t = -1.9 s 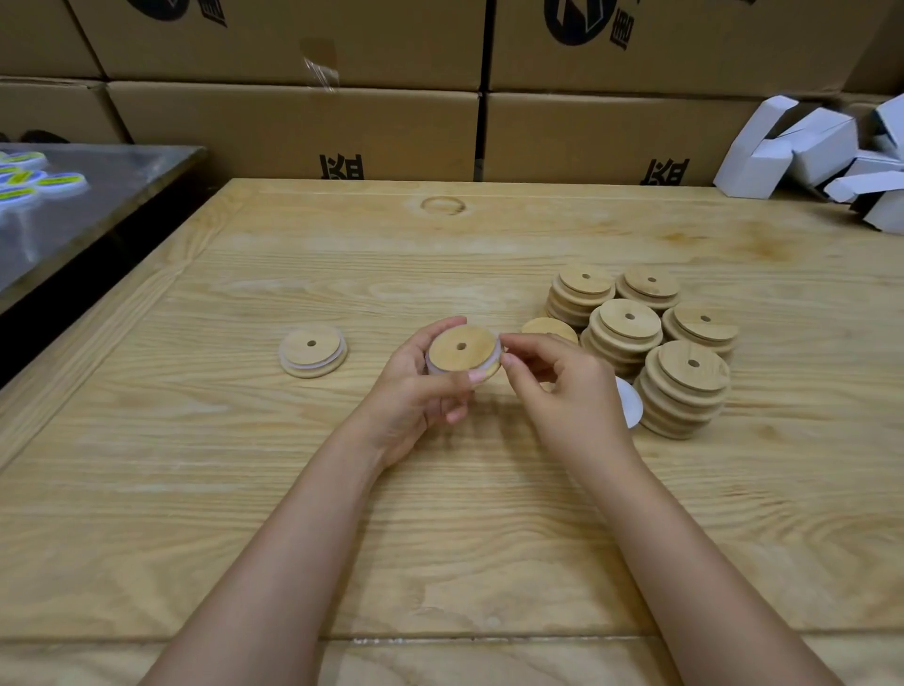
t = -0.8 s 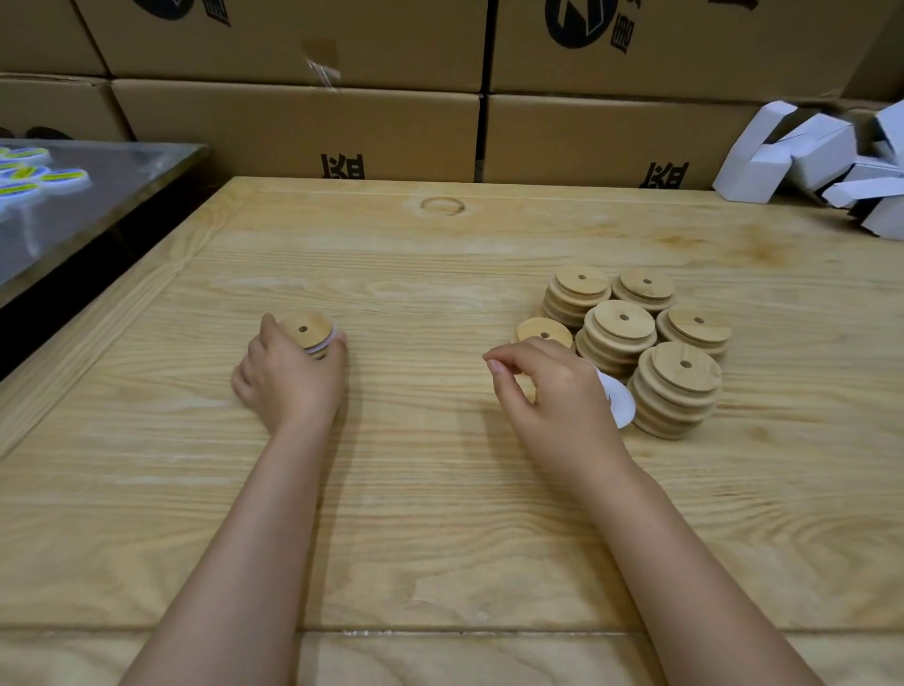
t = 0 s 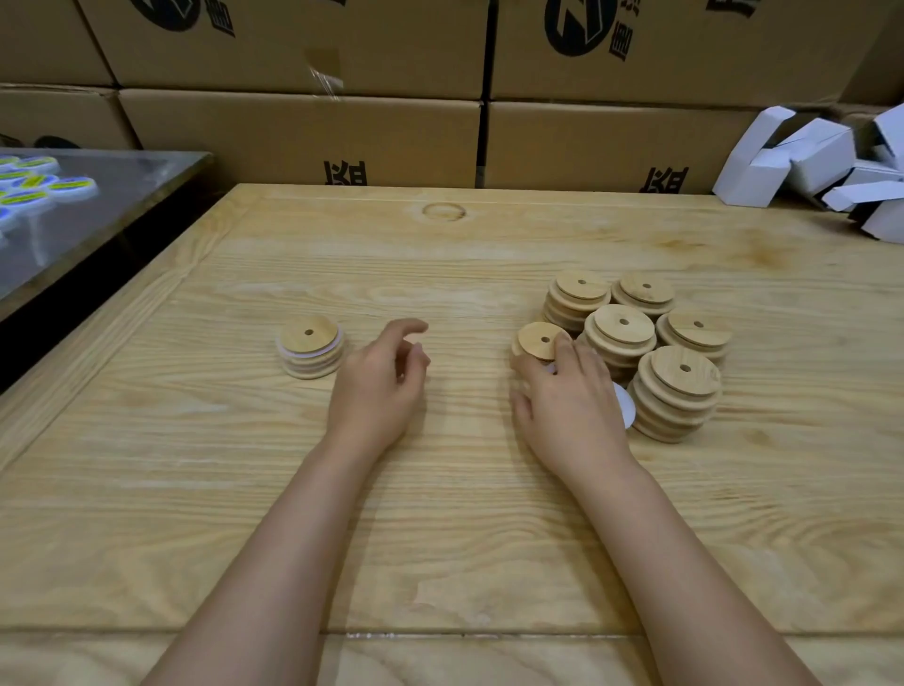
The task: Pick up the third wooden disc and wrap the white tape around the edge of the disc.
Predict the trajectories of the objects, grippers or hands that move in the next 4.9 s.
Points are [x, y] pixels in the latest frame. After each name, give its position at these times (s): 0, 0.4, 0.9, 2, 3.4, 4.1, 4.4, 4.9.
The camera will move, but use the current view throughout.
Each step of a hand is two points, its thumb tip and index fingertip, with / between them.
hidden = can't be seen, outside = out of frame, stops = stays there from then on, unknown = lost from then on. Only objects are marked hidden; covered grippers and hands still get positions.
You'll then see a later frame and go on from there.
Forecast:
wooden disc: [541, 341] [529, 339] [447, 341] [460, 360] [478, 371] [480, 380] stops
white tape ring: hidden hidden [568, 371] [545, 391] [487, 378] stops
left hand: [415, 346]/[424, 323] [425, 352]/[440, 349] [430, 327]/[453, 341] [454, 359]/[467, 342] [464, 350]/[478, 333] [474, 359]/[469, 360] [459, 357]/[456, 364] [462, 359]/[456, 364]
right hand: [514, 382]/[516, 354] [506, 378]/[522, 356] [457, 410]/[451, 370] [560, 393]/[533, 363] [497, 350]/[499, 346] [493, 355]/[495, 353] [495, 356]/[497, 358] [499, 358]/[501, 360]

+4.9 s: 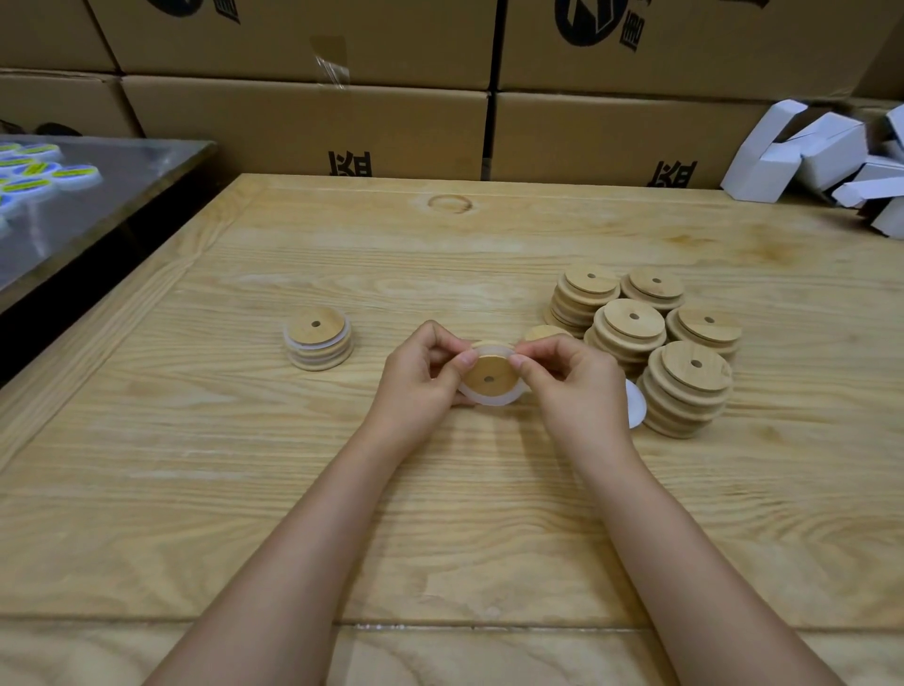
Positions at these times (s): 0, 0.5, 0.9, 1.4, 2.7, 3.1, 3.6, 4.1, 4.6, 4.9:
wooden disc: [490, 373] [489, 373] [491, 372] [487, 358] [479, 374] [469, 358] [477, 371] [476, 362] stops
white tape ring: [492, 375] [490, 373] [493, 373] [489, 360] [482, 374] [474, 357] [480, 371] [475, 353] stops
left hand: [470, 352]/[465, 357] [459, 352]/[458, 356] [462, 354]/[458, 359] [466, 351]/[474, 342] [476, 353]/[483, 349] [460, 346]/[466, 329] [471, 353]/[468, 345] [478, 359]/[479, 347] [473, 357]/[475, 340] [476, 354]/[482, 338]

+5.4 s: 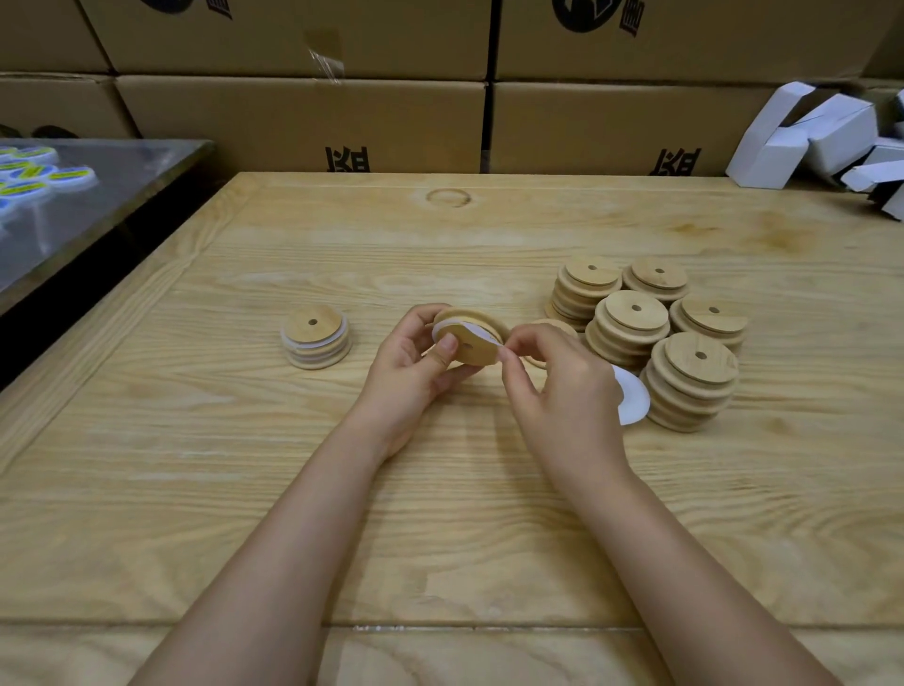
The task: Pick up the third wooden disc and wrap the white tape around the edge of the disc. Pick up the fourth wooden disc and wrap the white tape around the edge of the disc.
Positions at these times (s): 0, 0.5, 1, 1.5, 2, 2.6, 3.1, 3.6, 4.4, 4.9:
wooden disc: [469, 338] [466, 344] [466, 355] [454, 366] [451, 366] [458, 365] [402, 299] [297, 317] [303, 315] [307, 314]
wooden disc: [552, 325] [552, 325] [552, 325] [552, 325] [552, 325] [552, 325] [552, 325] [552, 325] [544, 337] [470, 368]
white tape ring: [472, 332] [469, 339] [470, 365] [453, 376] [449, 377] [448, 377] [404, 304] [296, 327] [303, 327] [309, 327]
left hand: [456, 338]/[460, 316] [453, 337]/[460, 320] [459, 335]/[482, 328] [455, 342]/[477, 342] [453, 343]/[475, 345] [455, 343]/[480, 342] [432, 325]/[383, 276] [331, 309]/[261, 304] [373, 314]/[359, 277] [465, 403]/[471, 328]
right hand: [505, 349]/[505, 351] [501, 342]/[502, 350] [502, 336]/[499, 346] [512, 359]/[494, 356] [499, 352]/[496, 362] [488, 368]/[483, 373] [499, 353]/[493, 351] [498, 354]/[492, 355] [485, 384]/[536, 325] [461, 405]/[446, 382]

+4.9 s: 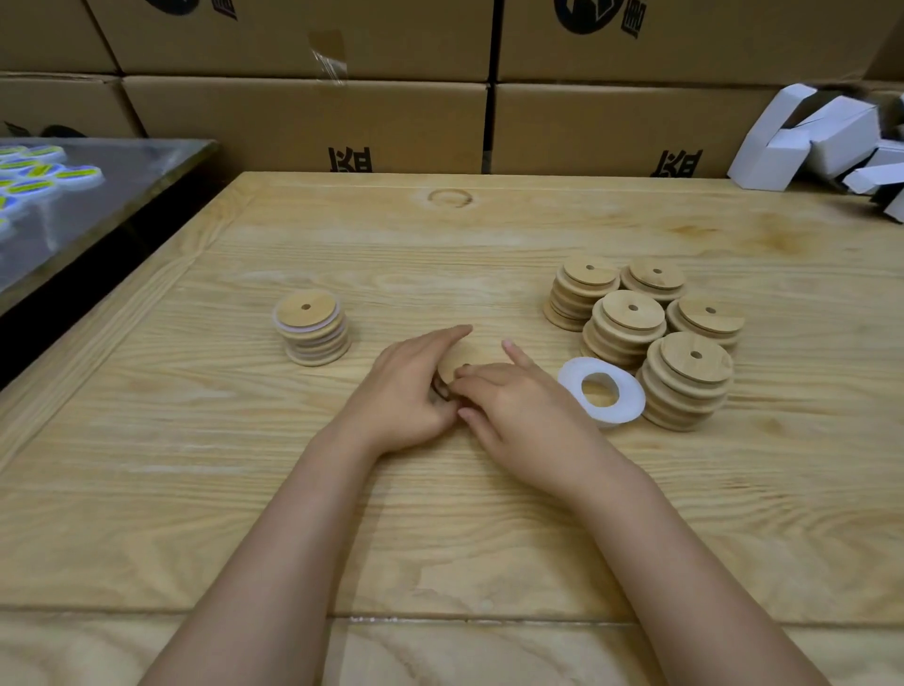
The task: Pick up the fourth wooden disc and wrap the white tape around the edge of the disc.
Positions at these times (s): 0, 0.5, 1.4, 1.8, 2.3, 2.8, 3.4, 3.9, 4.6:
wooden disc: [463, 364] [456, 357] [476, 351] [477, 351] [482, 354] [485, 357] [493, 374] stops
white tape ring: [596, 386] [596, 386] [596, 386] [571, 372] [593, 315] [501, 350] [486, 373] stops
left hand: [462, 401]/[469, 327] [462, 382]/[477, 313] [466, 350]/[467, 325] [466, 350]/[467, 323] [471, 356]/[478, 325] [470, 351]/[475, 319] [477, 351]/[476, 356] [476, 350]/[470, 356] [475, 351]/[464, 362]
right hand: [458, 402]/[443, 379] [468, 375]/[464, 327] [536, 370]/[587, 382] [561, 380]/[600, 402] [614, 326]/[624, 346] [530, 341]/[530, 341] [501, 346]/[497, 343] [512, 344]/[512, 342] [516, 341]/[516, 343]

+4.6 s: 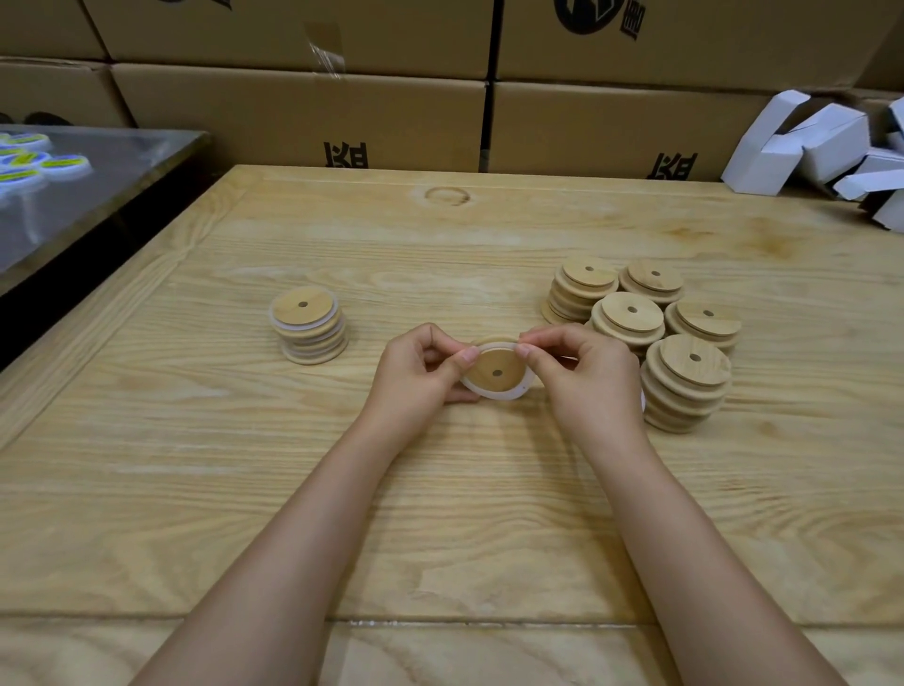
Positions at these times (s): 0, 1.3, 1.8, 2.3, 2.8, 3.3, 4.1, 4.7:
wooden disc: [497, 369] [507, 383] [496, 353] [478, 345] [476, 354] [476, 356] [479, 362] [476, 355]
white tape ring: [499, 371] [506, 381] [496, 353] [480, 348] [476, 357] [477, 357] [481, 364] [475, 347]
left hand: [475, 351]/[464, 362] [480, 373]/[478, 354] [476, 359]/[475, 324] [465, 353]/[468, 329] [475, 355]/[470, 340] [478, 353]/[475, 336] [488, 361]/[475, 341] [478, 356]/[481, 333]

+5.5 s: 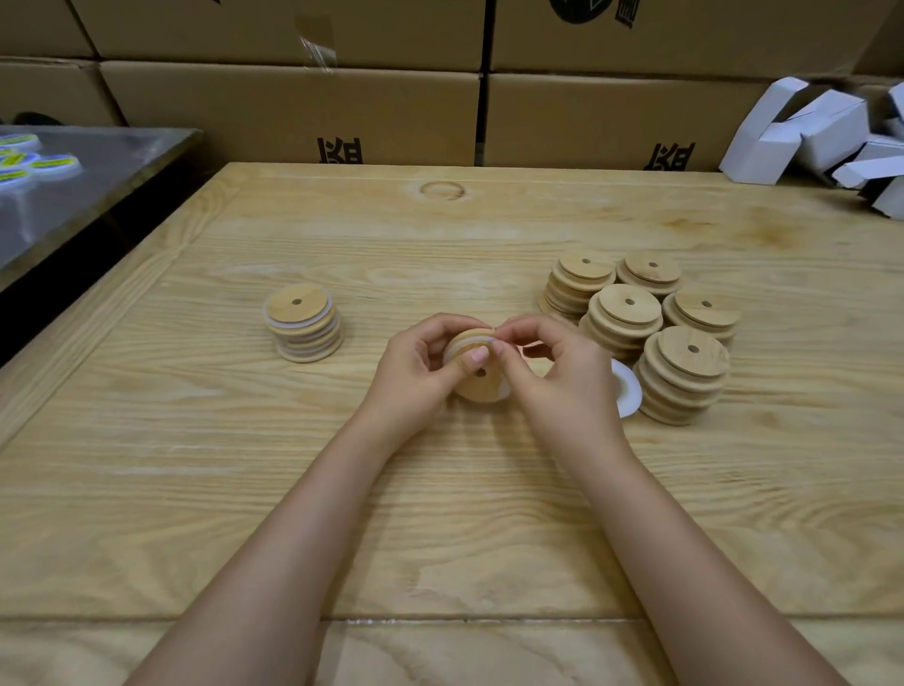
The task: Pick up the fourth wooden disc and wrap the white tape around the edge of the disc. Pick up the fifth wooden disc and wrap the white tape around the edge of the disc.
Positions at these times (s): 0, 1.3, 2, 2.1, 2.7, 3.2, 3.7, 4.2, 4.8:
wooden disc: [480, 366] [466, 340] [466, 343] [466, 342] [462, 343] [459, 343] [362, 296] [284, 299] [294, 291]
white tape ring: [475, 351] [468, 331] [468, 334] [468, 335] [470, 347] [461, 347] [365, 305] [285, 309] [293, 303]
left hand: [485, 352]/[490, 329] [457, 329]/[451, 306] [455, 332]/[455, 307] [455, 331]/[453, 308] [451, 324]/[459, 313] [494, 380]/[456, 310] [397, 304]/[323, 273] [324, 293]/[245, 292] [321, 286]/[232, 275]
right hand: [493, 343]/[491, 341] [496, 338]/[497, 343] [495, 337]/[501, 343] [496, 337]/[501, 343] [499, 329]/[493, 321] [495, 345]/[482, 323] [493, 351]/[480, 353] [483, 358]/[473, 362] [521, 334]/[518, 325]

